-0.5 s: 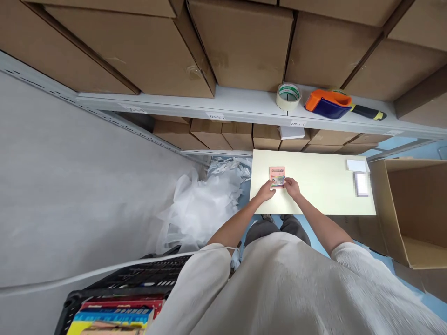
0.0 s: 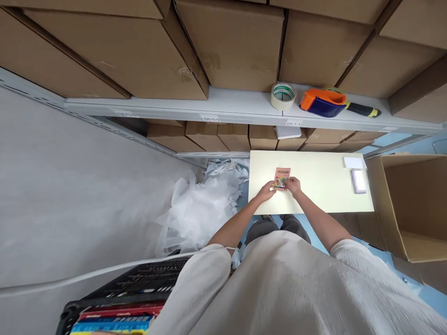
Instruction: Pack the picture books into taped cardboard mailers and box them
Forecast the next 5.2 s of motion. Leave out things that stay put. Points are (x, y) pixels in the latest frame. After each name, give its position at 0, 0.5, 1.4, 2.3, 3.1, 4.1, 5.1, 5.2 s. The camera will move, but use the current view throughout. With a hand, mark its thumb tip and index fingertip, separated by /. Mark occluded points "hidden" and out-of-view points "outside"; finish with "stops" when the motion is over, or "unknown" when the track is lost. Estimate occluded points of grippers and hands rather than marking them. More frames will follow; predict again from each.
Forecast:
small pink picture book: (281, 179) (270, 175) (280, 175) (266, 174) (257, 160) stops
left hand: (275, 191)/(277, 182) (268, 181)/(265, 176) (278, 182)/(278, 178) (261, 194)/(267, 185) (256, 183)/(260, 170) (269, 194)/(269, 181) (295, 198)/(294, 184) (296, 198)/(294, 184)
right hand: (284, 181)/(286, 180) (281, 179)/(280, 179) (282, 177)/(283, 175) (273, 192)/(267, 185) (267, 184)/(261, 171) (290, 191)/(284, 182) (365, 111)/(364, 105) (362, 114)/(361, 109)

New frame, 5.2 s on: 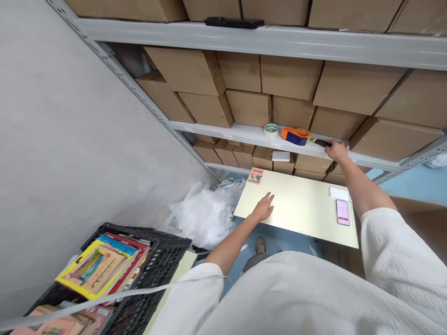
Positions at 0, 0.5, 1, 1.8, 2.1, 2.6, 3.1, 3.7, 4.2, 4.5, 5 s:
black and yellow utility knife: (322, 143) (328, 171) (325, 211) stops
orange and blue tape dispenser: (295, 136) (295, 136) (295, 136) (295, 136) (294, 137) (299, 142) (317, 193) (315, 206) (317, 206) (313, 203) (313, 203)
left hand: (272, 207)/(274, 196) (278, 210)/(282, 202) (281, 221)/(285, 215) (275, 212)/(278, 206) (268, 207)/(272, 201) (267, 209)/(271, 204) (272, 218)/(277, 213) (269, 225)/(273, 220) (269, 219)/(272, 213) (255, 217)/(257, 209) (223, 212)/(225, 205)
right hand: (326, 147)/(328, 144) (328, 179)/(332, 174) (323, 217)/(326, 217) (313, 166)/(314, 158) (298, 145)/(300, 133) (301, 149)/(303, 145) (314, 200)/(316, 198) (311, 214)/(312, 211) (305, 207)/(305, 204) (281, 199)/(279, 198) (236, 198)/(235, 198)

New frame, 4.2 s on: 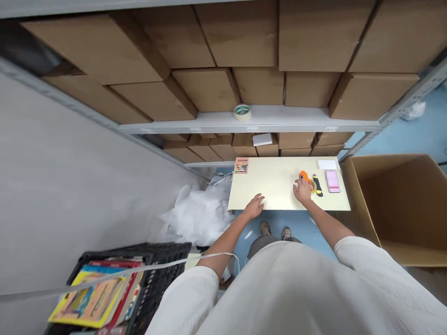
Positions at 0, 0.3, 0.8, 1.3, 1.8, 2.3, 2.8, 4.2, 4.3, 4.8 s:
white foam wrap sheet: hidden hidden hidden hidden (209, 222) (203, 219) (200, 197) (244, 192) stops
left hand: (262, 204)/(264, 198) (247, 206)/(248, 198) (214, 209)/(214, 201) (207, 209)/(206, 205) (205, 225)/(199, 226) (202, 225)/(194, 224) (199, 206)/(195, 200) (257, 199)/(257, 189) (254, 199)/(255, 188) (248, 195)/(246, 184)
right hand: (295, 185)/(294, 182) (269, 183)/(268, 182) (223, 192)/(222, 193) (211, 196)/(211, 198) (199, 220)/(197, 222) (187, 216)/(189, 216) (204, 186)/(206, 185) (269, 196)/(269, 188) (268, 193)/(271, 185) (270, 191)/(274, 183)

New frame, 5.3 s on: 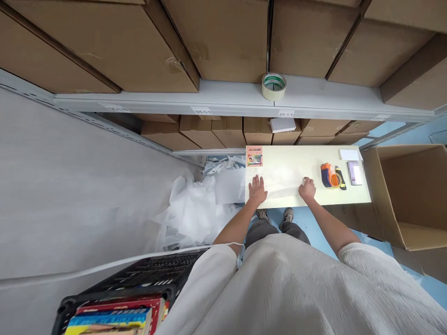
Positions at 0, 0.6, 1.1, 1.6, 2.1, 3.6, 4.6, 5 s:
small pink picture book: (254, 156) (254, 156) (254, 156) (253, 156) (279, 174) (281, 180) (287, 177) (298, 175)
white foam wrap sheet: (265, 185) (245, 186) (245, 186) (245, 186) (245, 186) (258, 187) (262, 181) (271, 180)
left hand: (266, 192)/(262, 177) (262, 192)/(259, 178) (261, 194)/(260, 178) (261, 194)/(260, 177) (261, 193)/(260, 178) (274, 199)/(280, 187) (285, 190)/(289, 185) (297, 178)/(299, 180)
right hand: (303, 185)/(303, 178) (278, 181)/(277, 176) (256, 164)/(263, 162) (260, 164)/(262, 161) (286, 181)/(287, 182) (287, 188)/(285, 184) (293, 183)/(294, 183) (300, 180)/(303, 180)

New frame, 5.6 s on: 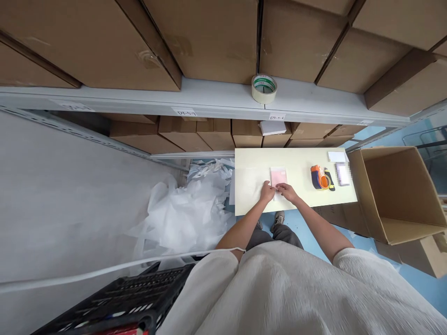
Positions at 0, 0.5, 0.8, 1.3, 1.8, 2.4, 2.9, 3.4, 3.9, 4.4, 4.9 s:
black and yellow utility knife: (329, 179) (329, 179) (329, 179) (330, 178) (327, 177) (335, 168) (298, 175) (277, 180) (269, 177) (268, 184) (269, 197)
left hand: (273, 189)/(271, 182) (277, 193)/(277, 182) (280, 191)/(281, 182) (301, 190)/(303, 183) (304, 193)/(307, 187) (298, 190)/(300, 185) (272, 190)/(274, 185) (262, 184)/(266, 174) (262, 184)/(265, 172) (263, 183)/(264, 172) (262, 185)/(264, 178)
right hand: (278, 188)/(276, 187) (282, 188)/(279, 187) (299, 189)/(296, 187) (330, 186)/(328, 182) (328, 184)/(326, 180) (339, 169)/(334, 166) (300, 178)/(299, 179) (278, 184)/(279, 184) (269, 183)/(271, 182) (268, 190)/(270, 189) (268, 205)/(271, 203)

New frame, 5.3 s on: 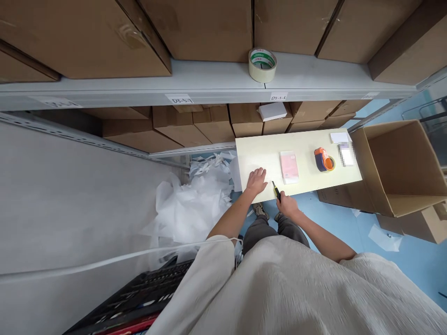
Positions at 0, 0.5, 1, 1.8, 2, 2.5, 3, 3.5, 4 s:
black and yellow utility knife: (277, 193) (282, 195) (309, 170) (352, 66) (339, 70) (333, 75) (339, 76) stops
left hand: (267, 182)/(267, 170) (264, 184)/(265, 171) (263, 184)/(264, 171) (260, 183)/(263, 168) (260, 184)/(263, 167) (259, 183)/(263, 169) (264, 173)/(263, 164) (268, 166)/(265, 154) (267, 166)/(260, 155)
right hand: (278, 200)/(281, 197) (285, 202)/(286, 200) (310, 174)/(309, 176) (355, 81)/(349, 69) (344, 80)/(339, 67) (341, 85)/(335, 71) (288, 156)/(281, 150) (274, 166)/(272, 156) (273, 166)/(274, 156)

